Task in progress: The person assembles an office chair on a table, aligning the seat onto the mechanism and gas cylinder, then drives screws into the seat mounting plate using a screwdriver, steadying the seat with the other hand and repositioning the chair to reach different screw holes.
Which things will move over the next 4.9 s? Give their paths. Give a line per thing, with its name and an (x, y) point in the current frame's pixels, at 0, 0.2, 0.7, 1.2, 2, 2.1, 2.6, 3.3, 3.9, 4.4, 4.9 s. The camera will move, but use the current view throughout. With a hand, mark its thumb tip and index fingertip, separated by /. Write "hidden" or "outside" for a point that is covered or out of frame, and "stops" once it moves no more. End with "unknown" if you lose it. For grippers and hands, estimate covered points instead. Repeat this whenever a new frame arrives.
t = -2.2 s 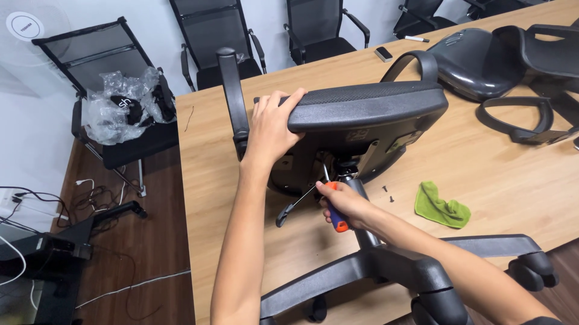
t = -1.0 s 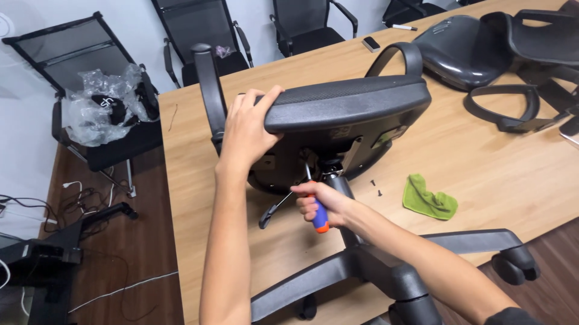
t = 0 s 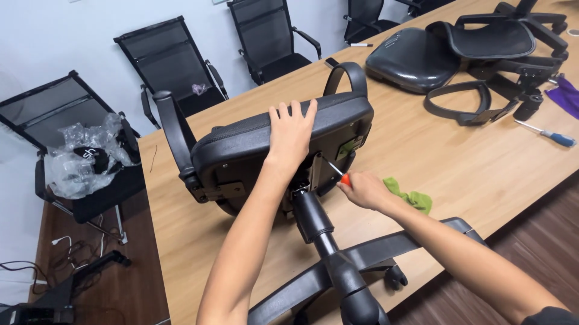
orange and blue screwdriver: (348, 181) (347, 182) (345, 183) (343, 183) (343, 183) (343, 183) (350, 195) (344, 186) (343, 186) (345, 197) (346, 187)
left hand: (297, 139)/(312, 99) (296, 137)/(313, 99) (296, 138)/(312, 98) (296, 139)/(312, 99) (295, 139)/(310, 100) (296, 139)/(311, 99) (296, 140)/(311, 99) (296, 140)/(311, 100) (297, 140)/(312, 100) (298, 138)/(312, 99) (335, 191)/(332, 188)
right hand: (339, 183)/(350, 186) (337, 183)/(350, 188) (334, 184)/(345, 188) (329, 184)/(341, 188) (327, 181)/(341, 187) (327, 179)/(340, 187) (333, 173)/(332, 184) (332, 184)/(341, 189) (330, 184)/(342, 187) (338, 175)/(331, 188) (337, 185)/(343, 193)

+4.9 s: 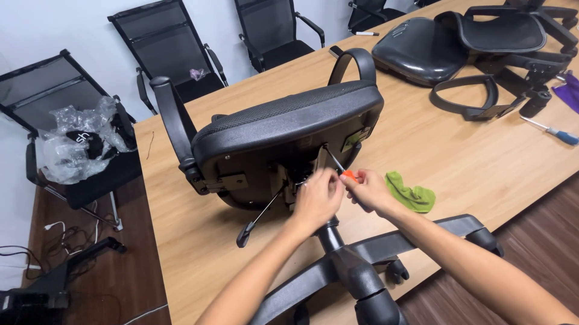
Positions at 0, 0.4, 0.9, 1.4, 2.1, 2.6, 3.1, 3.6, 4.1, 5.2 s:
left hand: (342, 182)/(338, 178) (334, 170)/(341, 182) (344, 165)/(355, 175) (349, 168)/(355, 176) (345, 165)/(356, 176) (344, 166)/(357, 175) (345, 164)/(356, 174) (347, 164)/(358, 175) (341, 163)/(351, 172) (356, 170)/(362, 178)
right hand: (343, 176)/(348, 184) (347, 168)/(342, 186) (347, 195)/(352, 193) (348, 195)/(356, 183) (354, 193)/(363, 181) (368, 182)/(359, 195) (359, 188)/(356, 190) (354, 191)/(358, 185) (355, 190)/(356, 187) (366, 193)/(354, 202)

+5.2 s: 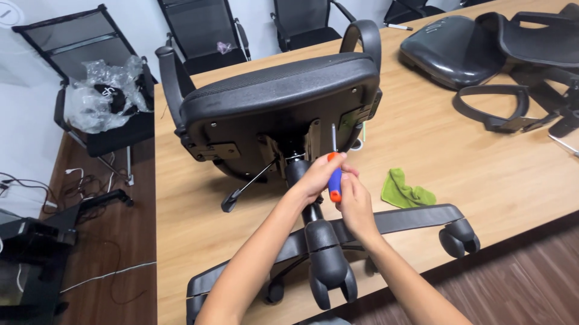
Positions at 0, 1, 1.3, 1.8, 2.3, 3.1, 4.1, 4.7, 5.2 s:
black office chair: (293, 151) (288, 138) (293, 148) (280, 154) (282, 153) (279, 156) (276, 161) (269, 165) (276, 163)
orange and blue screwdriver: (335, 170) (192, 104) (190, 122) (165, 163) (179, 183) (176, 166) (158, 147) (149, 161) (177, 204)
left hand: (340, 152)/(346, 162) (224, 111)/(202, 85) (209, 139)/(197, 105) (189, 170)/(174, 149) (204, 187)/(189, 171) (206, 167)/(182, 148) (192, 151)/(171, 138) (182, 161)/(165, 148) (190, 189)/(180, 181)
right hand: (346, 175)/(333, 183) (374, 72)/(381, 75) (353, 75)/(352, 72) (311, 62)/(313, 55) (259, 53)/(270, 48) (195, 82)/(204, 64) (326, 102)/(339, 95) (326, 113)/(327, 116) (304, 66)/(318, 80)

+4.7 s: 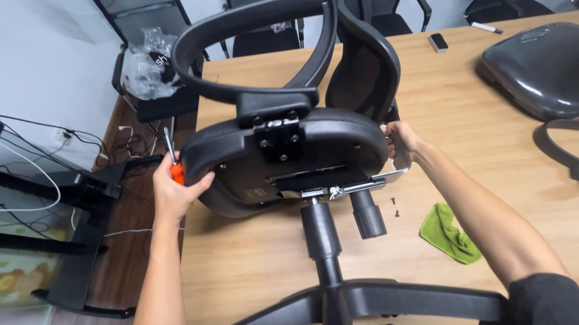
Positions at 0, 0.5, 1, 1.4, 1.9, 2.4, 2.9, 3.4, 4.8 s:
black office chair: (308, 176) (316, 176) (320, 176) (317, 176) (309, 175) (307, 174) (311, 176) (308, 175) (308, 183)
orange and blue screwdriver: (177, 172) (203, 206) (227, 213) (243, 229) (207, 231) (218, 160) (228, 156) (222, 157) (237, 146)
left hand: (213, 175)/(196, 157) (219, 192)/(210, 180) (244, 200)/(236, 196) (259, 210)/(253, 207) (225, 222)/(224, 229) (241, 172)/(233, 138) (244, 167)/(244, 143) (237, 167)/(235, 139) (261, 154)/(255, 136)
right hand: (387, 130)/(388, 135) (378, 80)/(392, 99) (315, 66)/(332, 73) (280, 76)/(300, 77) (282, 74)/(295, 77) (300, 78)/(298, 81) (310, 77)/(302, 86) (313, 78)/(302, 87) (310, 92)/(302, 96)

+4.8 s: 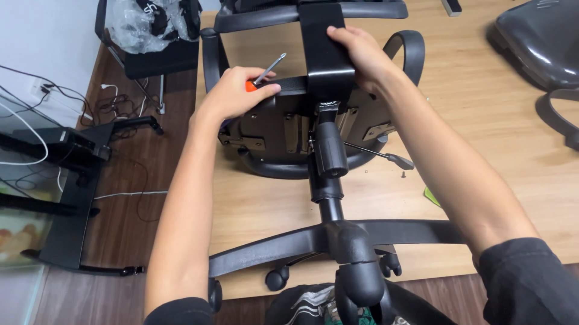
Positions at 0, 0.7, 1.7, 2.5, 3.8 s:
black office chair: (318, 134) (323, 113) stops
orange and blue screwdriver: (252, 86) (405, 49) (410, 137) (388, 146) (378, 149)
small black screw: (404, 174) (404, 174) hidden (395, 94) (364, 83)
left hand: (277, 94)/(270, 77) (451, 31)/(438, 44) (435, 126)/(436, 129) (392, 116)/(402, 125) (384, 117)/(387, 127)
right hand: (332, 26)/(322, 33) (409, 40)/(399, 37) (410, 166)/(413, 161) (392, 96)/(390, 92) (364, 89)/(364, 90)

